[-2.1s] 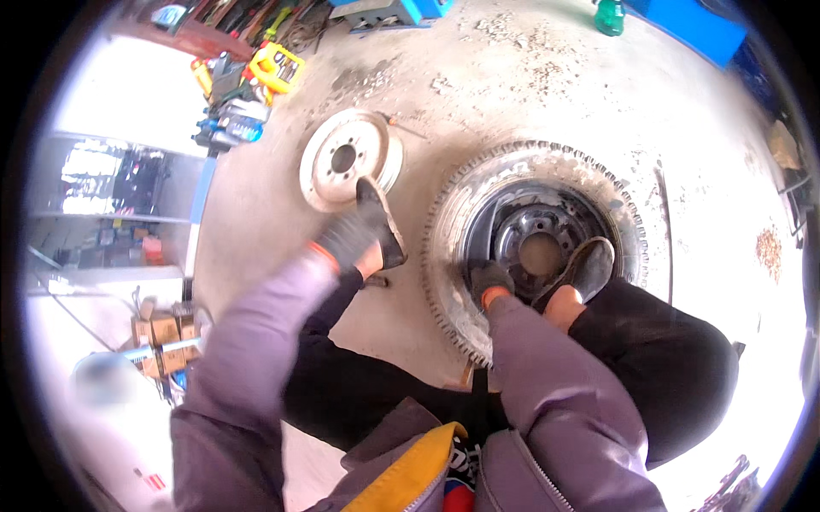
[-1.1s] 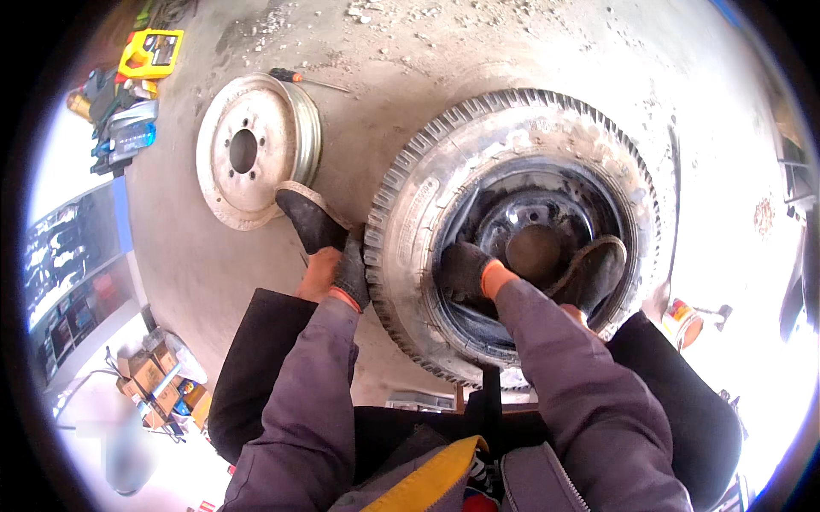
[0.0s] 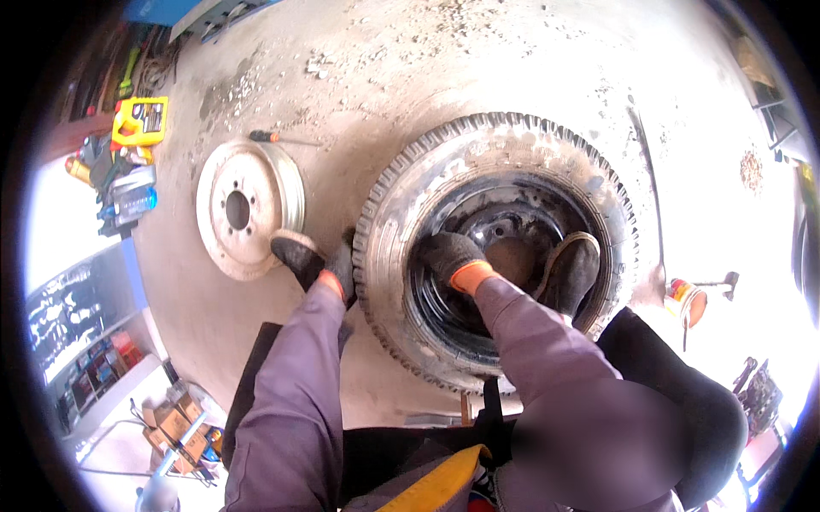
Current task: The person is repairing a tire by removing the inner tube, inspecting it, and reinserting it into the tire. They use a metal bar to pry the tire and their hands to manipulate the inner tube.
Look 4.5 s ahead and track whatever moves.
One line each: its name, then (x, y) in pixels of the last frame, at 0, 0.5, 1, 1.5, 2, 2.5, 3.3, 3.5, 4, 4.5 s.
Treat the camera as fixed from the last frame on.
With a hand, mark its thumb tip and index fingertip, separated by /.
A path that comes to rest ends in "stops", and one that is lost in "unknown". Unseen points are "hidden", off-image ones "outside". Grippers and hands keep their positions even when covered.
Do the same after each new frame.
dusty treaded tire on black steel rim: (497, 253) (486, 254) (479, 256) (485, 258) (489, 256) (491, 255) (492, 258) (486, 259) (487, 263) (487, 265)
left hand: (358, 229)/(382, 232) (340, 250)/(365, 246) (341, 248)/(359, 249) (342, 253)/(365, 252) (333, 241)/(329, 237) (419, 279)/(414, 271) (437, 320)/(436, 314) (435, 324)/(434, 319) (465, 333)/(464, 321) (474, 328)/(468, 310)
right hand: (426, 255)/(426, 252) (425, 279)/(422, 273) (423, 292)/(420, 290) (424, 295)/(414, 288) (415, 289)/(416, 284) (429, 288)/(433, 282) (463, 325)/(464, 319) (465, 328)/(466, 322) (466, 346)/(456, 328) (470, 341)/(478, 335)

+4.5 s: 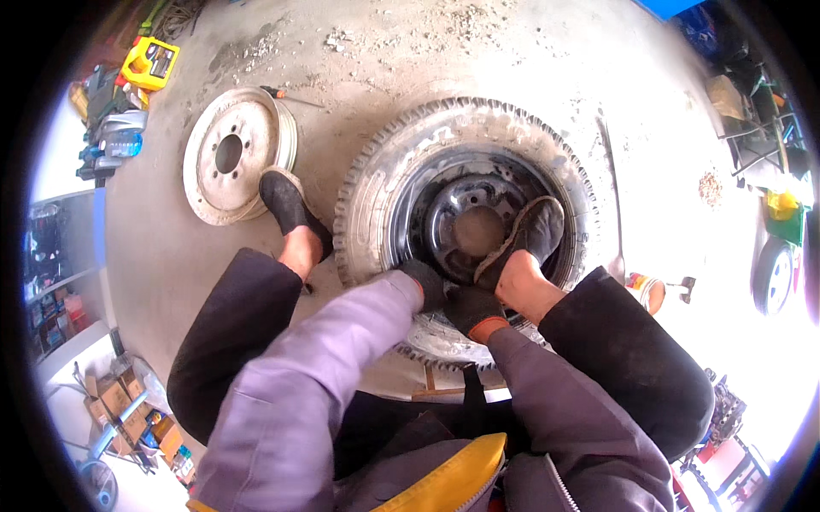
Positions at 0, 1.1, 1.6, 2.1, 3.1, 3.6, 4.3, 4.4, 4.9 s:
left hand: (449, 293)/(443, 278) (434, 286)/(428, 280) (446, 287)/(443, 280) (452, 302)/(447, 296) (459, 318)/(452, 306) (453, 316)/(449, 308) (447, 317)/(435, 314) (445, 318)/(432, 315) (442, 326)/(434, 323)
right hand: (445, 302)/(452, 301) (462, 325)/(469, 298) (470, 333)/(472, 301) (487, 307)/(489, 293) (421, 261)/(422, 258) (410, 256)/(414, 255) (415, 206)/(414, 208) (411, 207)/(410, 209) (404, 220)/(403, 217)

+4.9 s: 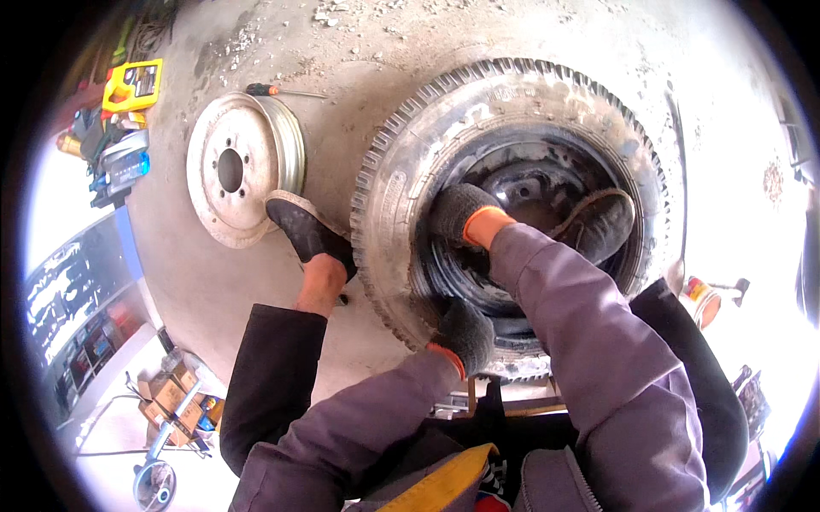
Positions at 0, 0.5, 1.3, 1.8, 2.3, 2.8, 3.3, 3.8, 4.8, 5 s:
dusty treaded tire on black steel rim: (510, 218) (518, 217) (519, 222) (519, 213) (538, 219) (517, 220) (520, 215) (520, 227) (568, 329) (568, 329)
left hand: (482, 343)/(473, 337) (463, 324)/(464, 319) (418, 322)/(405, 287) (443, 181)/(365, 142) (426, 198)/(395, 143) (418, 253)/(424, 240) (435, 232)/(429, 229) (426, 323)/(429, 314) outside outside
right hand: (434, 222)/(435, 215) (442, 233)/(439, 232) (408, 244)/(405, 247) (400, 251)/(400, 239) (429, 270)/(430, 267) (428, 264)/(433, 260) (436, 274)/(437, 259) (459, 280)/(456, 262) outside/(597, 510) outside

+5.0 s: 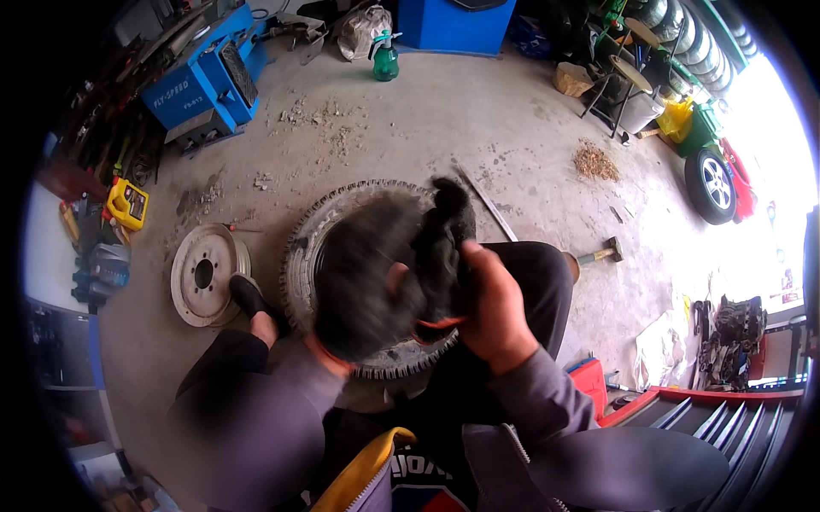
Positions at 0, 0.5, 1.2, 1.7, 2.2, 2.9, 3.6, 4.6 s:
pair of black work gloves with orange cuffs: (410, 273) (704, 239) hidden hidden hidden hidden hidden hidden
left hand: (408, 262)/(410, 219) (533, 403)/(562, 370) (335, 342)/(332, 315) (337, 338)/(335, 327) (371, 343)/(369, 332) (387, 343)/(380, 350) (377, 347)/(378, 346) (380, 344)/(380, 344)
right hand: (451, 247)/(425, 249) (739, 228)/(724, 217) (594, 324)/(585, 298) (383, 299)/(371, 281) (392, 350)/(394, 331) (397, 349)/(407, 348) (410, 344)/(418, 337) (445, 347)/(441, 328)

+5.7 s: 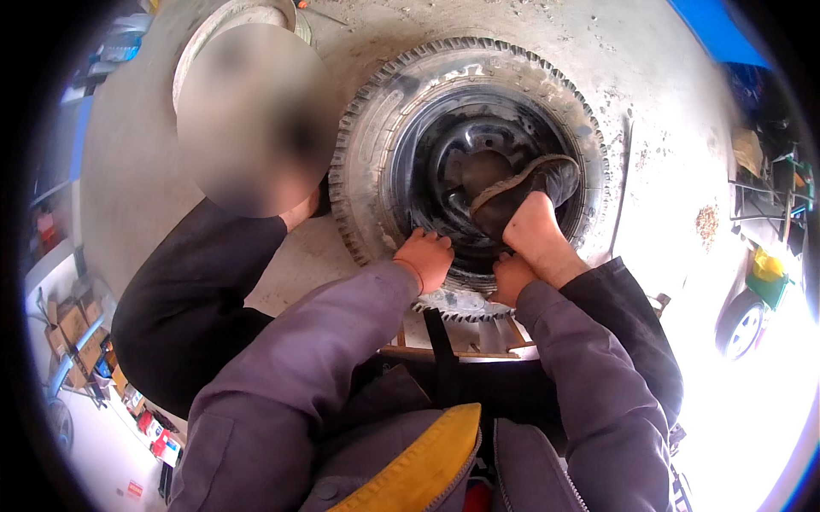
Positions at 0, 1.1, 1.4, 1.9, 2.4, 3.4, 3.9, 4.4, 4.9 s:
left hand: (441, 269)/(441, 260) (416, 236)/(419, 228) (316, 131)/(316, 137) (335, 119)/(350, 132) (325, 124)/(343, 134) (374, 123)/(378, 106) (396, 196)/(391, 190) (383, 196)/(380, 191) (382, 193)/(376, 191)
right hand: (497, 304)/(505, 274) (437, 200)/(437, 195) (404, 183)/(401, 189) (401, 184)/(409, 198) (400, 189)/(409, 202) (397, 211)/(390, 217) (395, 219)/(391, 216) (385, 220)/(386, 223) (412, 136)/(414, 148)

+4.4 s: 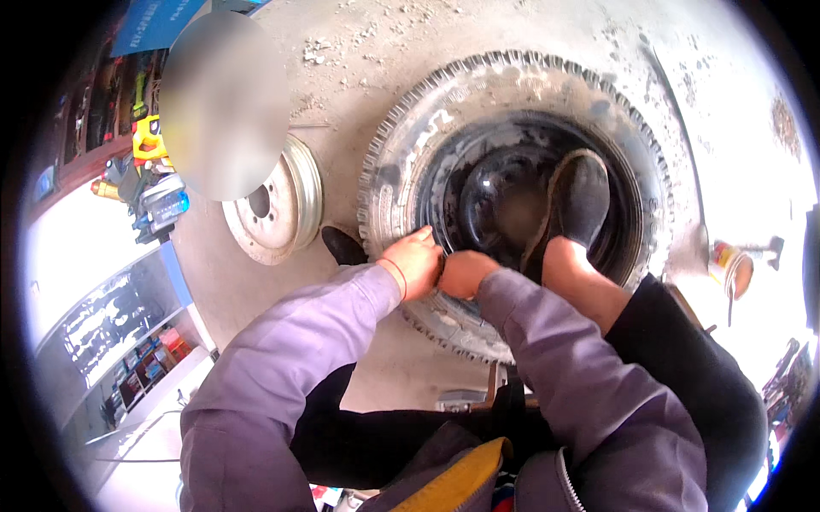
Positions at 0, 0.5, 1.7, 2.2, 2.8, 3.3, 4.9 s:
dusty treaded tire on black steel rim: (515, 209) (509, 208) (510, 206) (519, 209) (509, 214) (504, 234) (519, 205)
left hand: (431, 276)/(430, 270) (430, 273)/(426, 271) (427, 281)/(424, 274) (433, 291)/(445, 277) (431, 246)/(431, 221) (471, 265)/(467, 251) (604, 297)/(592, 281)
right hand: (446, 292)/(450, 292) (427, 212)/(439, 219) (451, 262)/(449, 269) (473, 306)/(462, 303) (540, 333)/(541, 307) (496, 335)/(504, 321) (766, 281)/(758, 262)

